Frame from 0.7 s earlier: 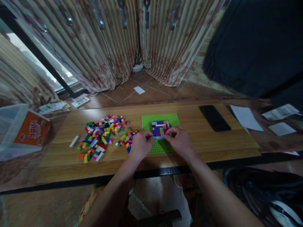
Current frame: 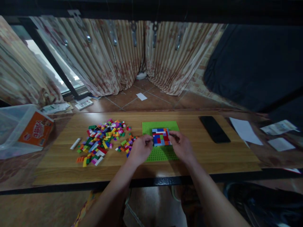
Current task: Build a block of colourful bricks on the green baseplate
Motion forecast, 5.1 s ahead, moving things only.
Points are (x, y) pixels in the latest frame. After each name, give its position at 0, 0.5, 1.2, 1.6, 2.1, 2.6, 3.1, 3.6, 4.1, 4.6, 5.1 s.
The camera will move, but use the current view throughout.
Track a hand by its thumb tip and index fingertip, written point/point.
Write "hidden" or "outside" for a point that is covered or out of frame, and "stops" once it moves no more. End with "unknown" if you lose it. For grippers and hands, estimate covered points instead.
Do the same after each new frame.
green baseplate with brick block: (161, 140) (167, 143) (162, 143) (162, 143) (162, 145) (160, 147) stops
dark green brick: hidden hidden hidden hidden hidden hidden hidden (92, 129) (95, 130) (110, 123) (148, 132)
dark blue brick: (128, 154) (128, 154) (128, 154) (128, 154) (128, 154) (128, 154) (128, 154) (130, 157) (130, 157) (138, 146) (142, 156)
left hand: (151, 143)/(156, 142) (156, 145)/(156, 132) (151, 135)/(155, 130) (158, 141)/(157, 136) (158, 145)/(157, 140) (152, 142)/(152, 138) (116, 132)/(121, 132) (90, 131)/(87, 124) (93, 134)/(96, 128) (108, 126)/(110, 120) (146, 135)/(150, 130)
right hand: (169, 136)/(168, 133) (170, 130)/(168, 129) (170, 137)/(171, 144) (167, 135)/(170, 143) (166, 131)/(171, 134) (159, 135)/(161, 130) (147, 146)/(145, 142) (131, 159)/(128, 158) (131, 159)/(129, 158) (138, 149)/(135, 146) (144, 157)/(137, 151)

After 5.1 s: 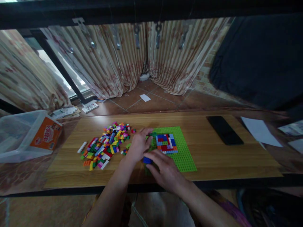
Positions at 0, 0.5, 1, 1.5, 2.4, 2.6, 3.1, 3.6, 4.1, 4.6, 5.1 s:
dark green brick: (153, 134) (160, 135) stops
dark blue brick: (148, 161) (153, 164) (171, 142) (172, 137) (169, 137) (166, 138) (159, 140) stops
left hand: (151, 137)/(156, 132) (155, 138)/(160, 133) (157, 138)/(162, 133) (157, 138)/(162, 135) (154, 140)/(159, 131) (152, 138)/(156, 132) (154, 141)/(158, 135) (154, 140)/(158, 135) (157, 138)/(159, 135) stops
right hand: (150, 162)/(143, 155) (154, 167)/(146, 162) (171, 145)/(168, 140) (173, 139)/(172, 134) (171, 140)/(168, 136) (169, 141)/(166, 137) (163, 141)/(159, 140) (166, 137)/(165, 136) (162, 137)/(163, 134) stops

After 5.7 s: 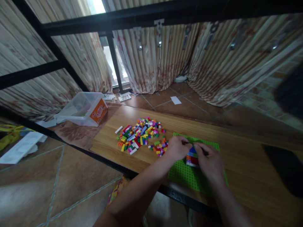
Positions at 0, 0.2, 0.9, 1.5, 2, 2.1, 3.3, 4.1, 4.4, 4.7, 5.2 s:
long light blue brick: (131, 137) (131, 137) hidden hidden (168, 134) (174, 138) (165, 138) (170, 145) (170, 146) (163, 145) hidden
long white brick: (119, 130) (119, 130) (119, 130) (119, 130) (119, 130) (119, 130) (119, 130) (120, 129) (121, 129) (119, 124) (185, 142)
left hand: (190, 146)/(191, 146) (190, 144)/(191, 147) (138, 128)/(140, 126) (146, 137)/(148, 138) (169, 136)/(171, 133) (175, 139)/(177, 136) (167, 135)/(168, 133) (122, 126)/(120, 121) (119, 132)/(118, 133) (121, 127)/(119, 128) (185, 147)/(185, 146)
right hand: (196, 146)/(193, 146) (197, 144)/(193, 143) (209, 145)/(205, 145) (203, 146)/(200, 146) (204, 145)/(202, 143) (202, 146)/(199, 143) (164, 150)/(161, 151) (170, 149)/(170, 143) (169, 150)/(168, 144) (165, 151)/(162, 144) (187, 145)/(185, 141)

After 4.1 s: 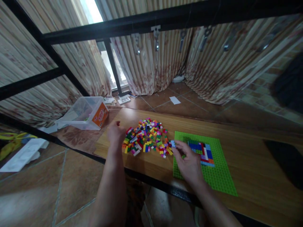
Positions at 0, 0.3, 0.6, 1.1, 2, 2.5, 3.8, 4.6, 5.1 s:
long light blue brick: (173, 144) (172, 145) (166, 145) hidden hidden hidden (171, 156) stops
long white brick: (122, 131) (123, 131) (121, 126) (188, 141) (203, 143) (200, 146) stops
left hand: (124, 128)/(122, 123) (121, 134)/(120, 135) (123, 129)/(121, 130) (188, 145)/(188, 144) (189, 148)/(190, 140) (189, 151)/(190, 141) (165, 131)/(168, 128) (128, 138)/(131, 133) (131, 129)/(132, 127)
right hand: (173, 148)/(173, 142) (172, 149)/(171, 143) (168, 150)/(165, 143) (190, 143)/(187, 140) (205, 145)/(201, 141) (203, 145)/(196, 142) (210, 144)/(205, 144) (204, 145)/(201, 145) (212, 144)/(207, 144)

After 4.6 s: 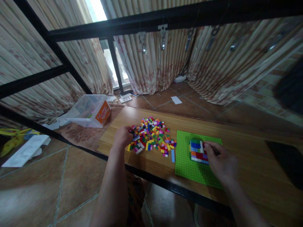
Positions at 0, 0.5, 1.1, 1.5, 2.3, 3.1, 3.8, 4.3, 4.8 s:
green brick: (132, 132) (132, 127) (204, 152) (214, 160) (212, 161) (212, 161) (210, 160) hidden hidden
left hand: (131, 136)/(134, 131) (134, 127)/(135, 125) (202, 154)/(203, 150) (207, 162)/(212, 159) (208, 163)/(211, 162) (210, 164)/(209, 162) (210, 164)/(209, 159) (216, 164)/(209, 159) (215, 163)/(210, 159)
right hand: (206, 145)/(203, 144) (214, 144)/(209, 143) (225, 146)/(218, 144) (224, 152)/(217, 153) (213, 157)/(214, 159) (214, 157)/(212, 161) (211, 158)/(210, 160) stops

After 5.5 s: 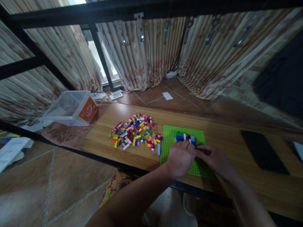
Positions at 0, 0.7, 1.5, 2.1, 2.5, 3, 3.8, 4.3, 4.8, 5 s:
orange brick: (113, 141) (113, 141) (110, 141) (123, 143) (179, 141) stops
left hand: (196, 153)/(192, 151) (156, 121)/(157, 120) (113, 144)/(113, 141) (127, 146)/(122, 143) (179, 144)/(176, 142) (179, 142)/(176, 137) (175, 144)/(175, 137) (174, 146)/(179, 141) (176, 144)/(179, 142) (177, 140)/(178, 142)
right hand: (193, 150)/(194, 151) (198, 144)/(198, 148) (206, 143)/(203, 145) (205, 141)/(200, 142) (202, 141)/(196, 142) (197, 139)/(192, 141) (185, 142)/(184, 137) (184, 141)/(180, 140) stops

